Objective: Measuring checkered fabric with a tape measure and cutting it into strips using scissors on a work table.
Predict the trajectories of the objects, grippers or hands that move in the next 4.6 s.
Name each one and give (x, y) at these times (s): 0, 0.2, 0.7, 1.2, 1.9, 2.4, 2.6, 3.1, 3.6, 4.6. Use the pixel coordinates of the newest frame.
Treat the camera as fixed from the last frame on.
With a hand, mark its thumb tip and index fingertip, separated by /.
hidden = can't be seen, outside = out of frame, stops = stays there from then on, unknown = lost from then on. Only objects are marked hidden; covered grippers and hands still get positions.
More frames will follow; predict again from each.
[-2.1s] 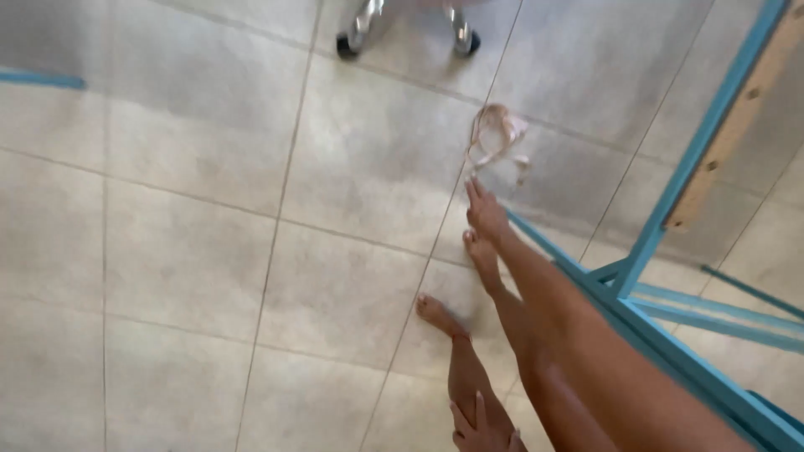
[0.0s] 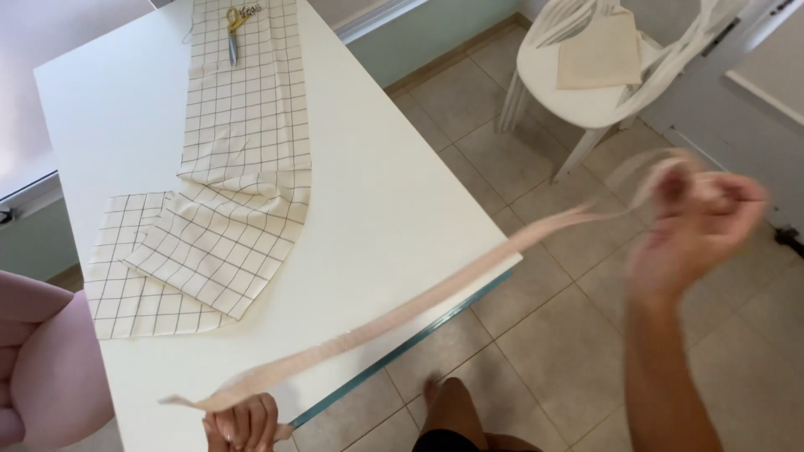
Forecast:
pink tape measure: (415, 305) (354, 242) (429, 135) (372, 131) (314, 58) (283, 17) (305, 58) (306, 69) (289, 59) (256, 9)
cream checkered fabric: (232, 182) (232, 182) (232, 182) (232, 182) (232, 182) (232, 182) (232, 182) (239, 163) (248, 177) (253, 173)
left hand: (207, 422)/(232, 434) (301, 292)/(326, 296) (448, 107)/(437, 120) (357, 61)/(357, 65) outside (266, 36)/(265, 48) (220, 104)/(210, 125) (210, 160)/(196, 186) (233, 102)/(209, 113) outside
right hand: (685, 188)/(699, 191) (444, 220)/(441, 211) (468, 118)/(458, 113) (427, 114)/(402, 113) outside/(299, 5) outside outside outside outside outside

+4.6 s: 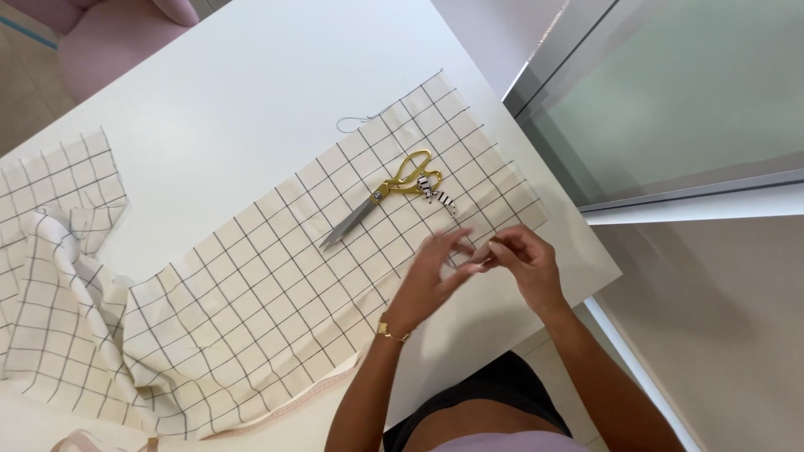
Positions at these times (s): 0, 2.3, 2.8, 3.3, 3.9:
pink tape measure: (314, 389) (217, 408) (186, 433) (180, 433) (202, 420)
cream checkered fabric: (239, 314) (239, 314) (230, 302) (169, 332) (164, 369)
left hand: (472, 267)/(461, 238) (210, 413)/(205, 418) (30, 409)/(25, 415) outside outside
right hand: (495, 239)/(493, 235) (361, 294)/(349, 278) (221, 443)/(199, 418) (215, 438)/(195, 423) (220, 436)/(204, 417)

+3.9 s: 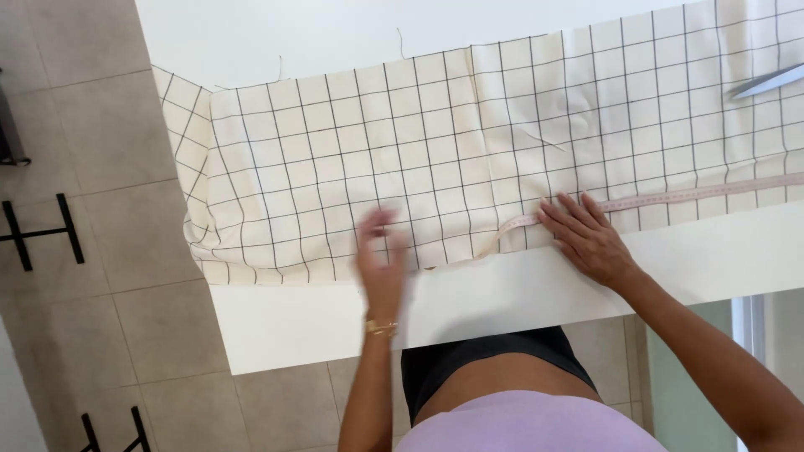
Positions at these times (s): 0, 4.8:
left hand: (395, 239)/(374, 223) (374, 248)/(361, 254)

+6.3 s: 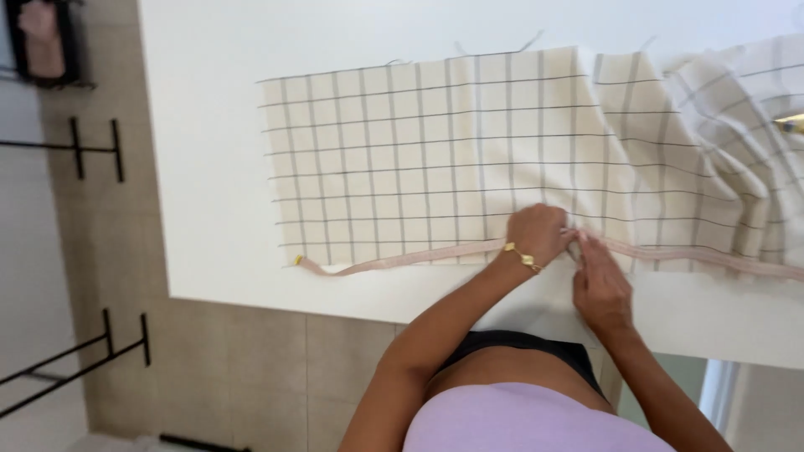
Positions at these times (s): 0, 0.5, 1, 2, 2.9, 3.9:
pink tape measure: (616, 247) (545, 236) (518, 233) (520, 220) (518, 214) (522, 212)
cream checkered fabric: (590, 157) (562, 151) stops
left hand: (580, 235)/(556, 241) (391, 234)/(368, 247) (337, 234)/(331, 243) (350, 230)/(347, 230) (347, 225)/(345, 219) (343, 226)/(345, 217)
right hand: (590, 266)/(584, 239) (609, 256)/(598, 237) (646, 246)/(630, 231) (667, 233)/(661, 220) (663, 226)/(658, 211) (659, 224)/(650, 213)

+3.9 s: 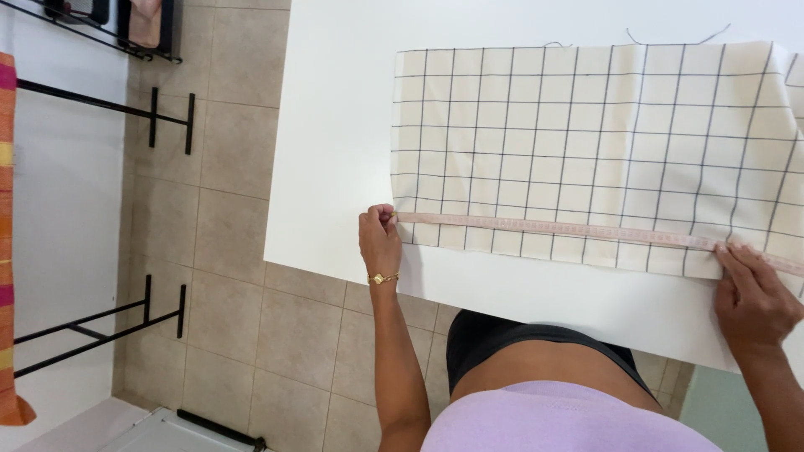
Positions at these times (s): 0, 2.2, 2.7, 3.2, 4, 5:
pink tape measure: (578, 230) hidden outside stops
cream checkered fabric: (616, 157) (616, 157) (616, 157) (614, 171) (576, 97) (604, 98)
right hand: (731, 260)/(722, 248) outside outside outside outside outside

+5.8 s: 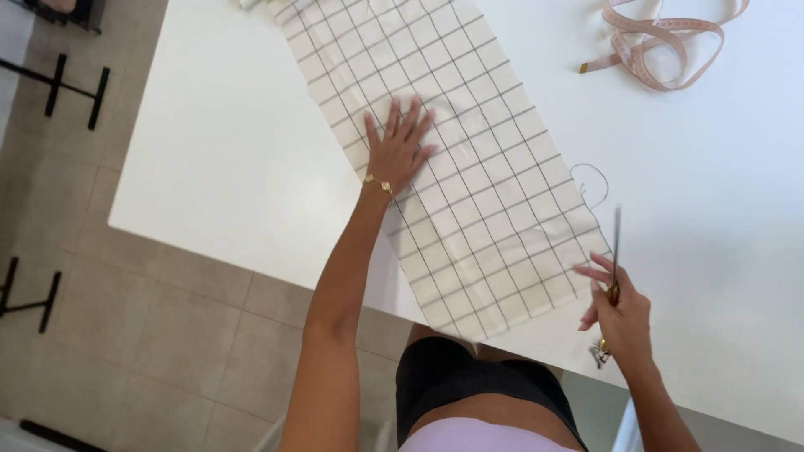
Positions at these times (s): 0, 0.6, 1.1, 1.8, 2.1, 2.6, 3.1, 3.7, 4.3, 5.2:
cream checkered fabric: (433, 144) (466, 240) (472, 224) (483, 243) (491, 252) (492, 254) (492, 256) stops
gold-handled scissors: (614, 282) (524, 404) (545, 404) (506, 373) (499, 361) (500, 363) (500, 366) (499, 354) (498, 351) (490, 334)
left hand: (436, 145)/(435, 110) (527, 391)/(529, 380) (437, 331)/(427, 320) (469, 337)/(468, 337) (470, 335)/(468, 334) (470, 334)/(469, 332) (476, 333)/(473, 335) (479, 337)/(475, 336) (478, 338)/(477, 339) (479, 338)/(478, 342)
right hand: (598, 284)/(595, 256) outside/(529, 434) outside/(544, 436) (514, 413)/(507, 406) (498, 398)/(499, 398) (495, 397)/(502, 400) (497, 398)/(503, 404) (501, 389)/(506, 395) (498, 383)/(506, 391) (495, 375)/(502, 374)

